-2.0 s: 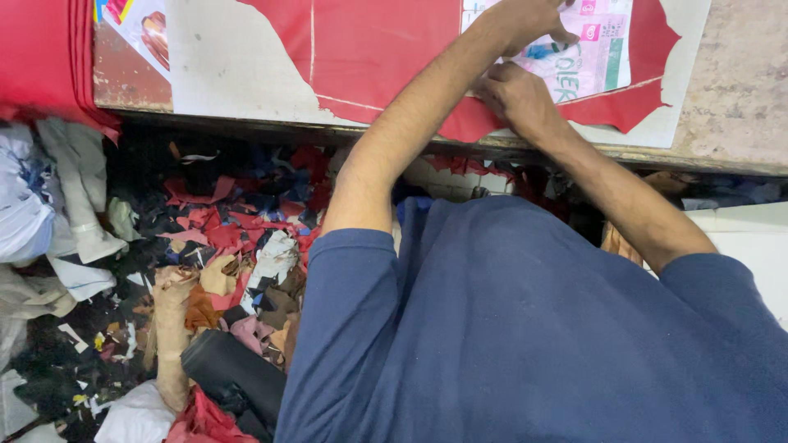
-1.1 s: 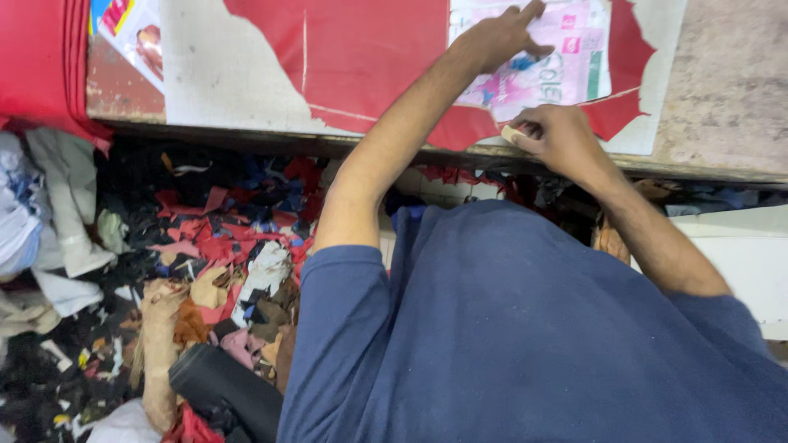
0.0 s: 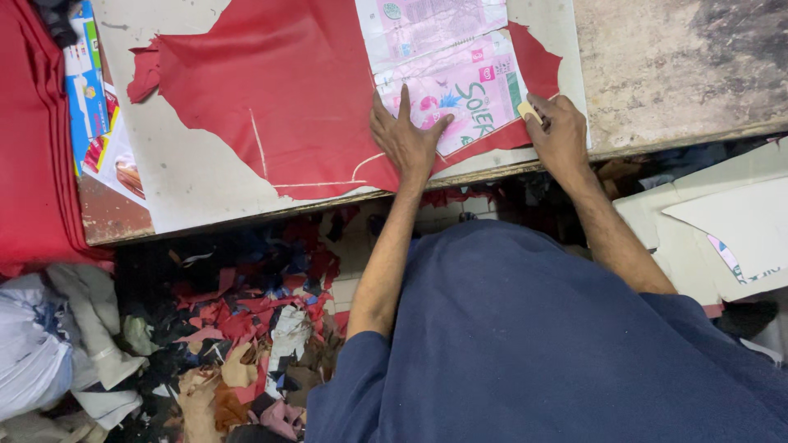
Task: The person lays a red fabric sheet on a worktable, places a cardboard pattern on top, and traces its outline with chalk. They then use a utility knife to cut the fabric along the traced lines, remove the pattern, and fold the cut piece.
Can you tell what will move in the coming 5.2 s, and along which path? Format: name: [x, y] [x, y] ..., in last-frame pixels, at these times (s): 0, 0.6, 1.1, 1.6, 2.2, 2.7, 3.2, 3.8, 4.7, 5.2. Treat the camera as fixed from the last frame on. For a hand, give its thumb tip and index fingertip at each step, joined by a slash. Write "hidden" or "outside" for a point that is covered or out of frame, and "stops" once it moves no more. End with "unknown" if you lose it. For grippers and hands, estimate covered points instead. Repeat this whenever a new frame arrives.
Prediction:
printed cardboard pattern: [440, 52] [444, 52] [443, 53] [443, 49] [443, 51] [444, 48] [443, 44] [446, 40] outside outside
pale yellow tailor's chalk: [528, 112] [530, 111] [535, 103] [538, 94] [516, 23] [567, 97] [553, 98] [534, 114] [485, 64] [429, 76]
left hand: [450, 120]/[404, 87] [454, 123]/[405, 90] [520, 106]/[502, 64] [528, 110]/[505, 60] [528, 110]/[505, 60] [530, 107]/[505, 59] [480, 91]/[478, 53] [452, 73]/[457, 38] [426, 20]/[444, 9] outside
right hand: [526, 117]/[531, 94] [528, 115]/[533, 92] [538, 108]/[544, 86] [535, 102]/[538, 79] [513, 34]/[515, 14] [565, 109]/[573, 84] [555, 104]/[560, 93] [546, 108]/[543, 107] [485, 63]/[479, 66] [439, 70]/[438, 70]

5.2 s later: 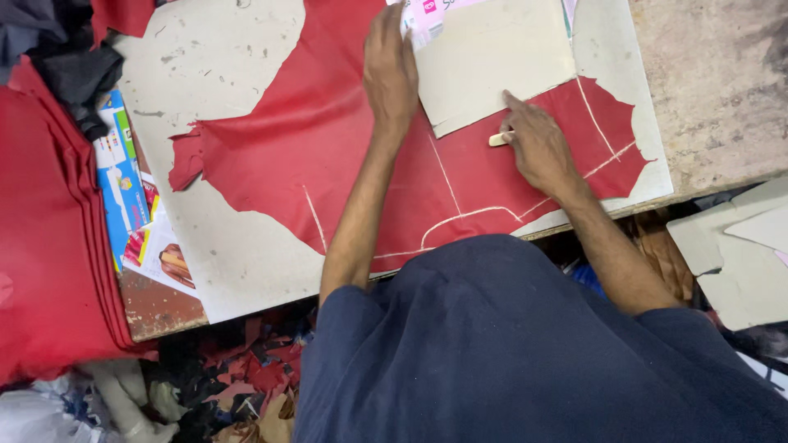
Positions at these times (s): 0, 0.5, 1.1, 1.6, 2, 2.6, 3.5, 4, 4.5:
printed cardboard pattern: [492, 55] [485, 49] [487, 62] [487, 62] [492, 59] [499, 46] [491, 50] [364, 76] [224, 105]
pale yellow tailor's chalk: [500, 139] [544, 117] [547, 117] [545, 120] [516, 128] [436, 138] [629, 102] [673, 94] [675, 92]
left hand: [415, 43]/[411, 13] [443, 141]/[455, 123] [437, 145]/[444, 125] [436, 139]/[442, 124] [450, 97]/[473, 86] [480, 96]/[511, 87] [475, 128]/[486, 88] unknown
right hand: [510, 133]/[509, 132] [550, 109]/[553, 76] [551, 108]/[556, 79] [552, 111]/[556, 77] [521, 121]/[527, 119] [455, 137]/[445, 133] [640, 108]/[636, 99] [677, 104]/[682, 85] [679, 99]/[687, 79]

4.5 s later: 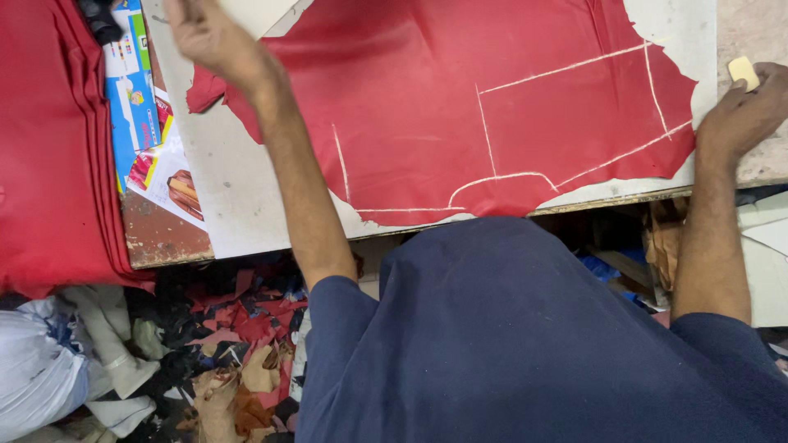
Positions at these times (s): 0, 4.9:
printed cardboard pattern: [261, 12] [290, 155]
pale yellow tailor's chalk: [742, 73] [759, 63]
left hand: outside [642, 119]/[642, 60]

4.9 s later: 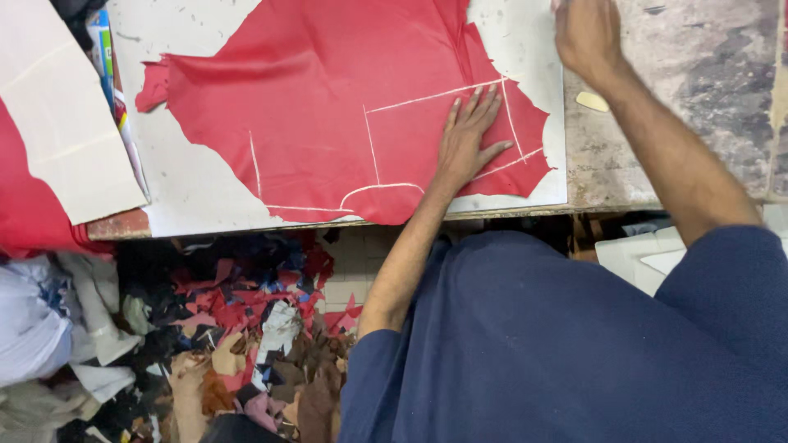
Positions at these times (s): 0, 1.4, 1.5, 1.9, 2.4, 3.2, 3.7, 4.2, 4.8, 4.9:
teal utility knife: hidden [519, 120] [519, 123] [531, 156] [554, 197] [543, 127] [452, 176] [453, 173] [483, 159] [502, 149]
left hand: [506, 145]/[496, 94] [515, 88]/[513, 78] [517, 84]/[515, 77] [520, 71]/[517, 69] [521, 66]/[518, 67] [464, 158]/[415, 149] [456, 190]/[381, 186] [455, 184]/[397, 175] [439, 188]/[407, 169] [439, 189]/[407, 169]

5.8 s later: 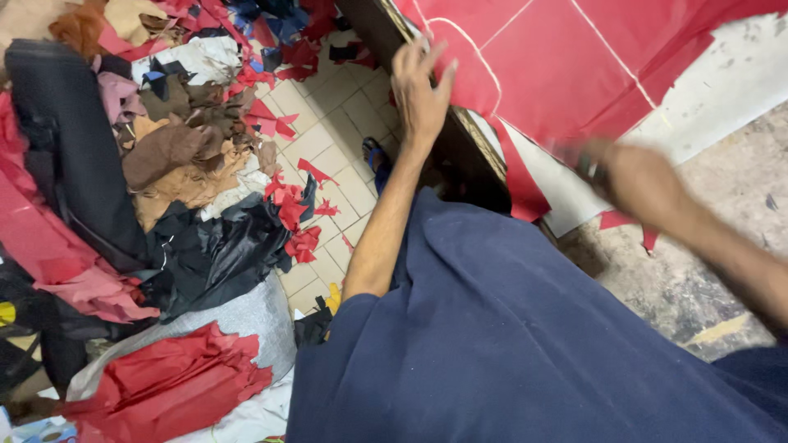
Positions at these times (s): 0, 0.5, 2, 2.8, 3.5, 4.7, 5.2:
teal utility knife: [585, 164] [446, 11] [505, 68] [503, 114] [483, 118] hidden outside
long red fabric offcut strip: [520, 178] [520, 178] [482, 92] [472, 90] [455, 87] [428, 54] [428, 54]
left hand: [466, 61]/[453, 30] [450, 31]/outside [437, 17]/outside [456, 36]/outside [446, 44]/outside unknown
right hand: [576, 167]/[562, 148] [466, 14]/[442, 6] [501, 75]/[498, 60] [501, 126]/[504, 111] [480, 134]/[483, 117] unknown

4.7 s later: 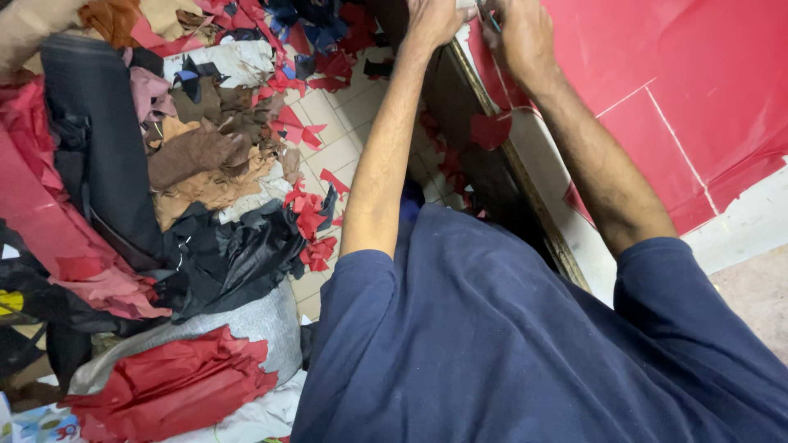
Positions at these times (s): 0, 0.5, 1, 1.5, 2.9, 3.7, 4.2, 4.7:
teal utility knife: hidden [505, 62] [535, 150] [561, 212] [644, 87] [681, 167] [698, 195] [722, 217]
long red fabric offcut strip: [490, 117] [490, 117] [466, 55] hidden hidden hidden hidden hidden

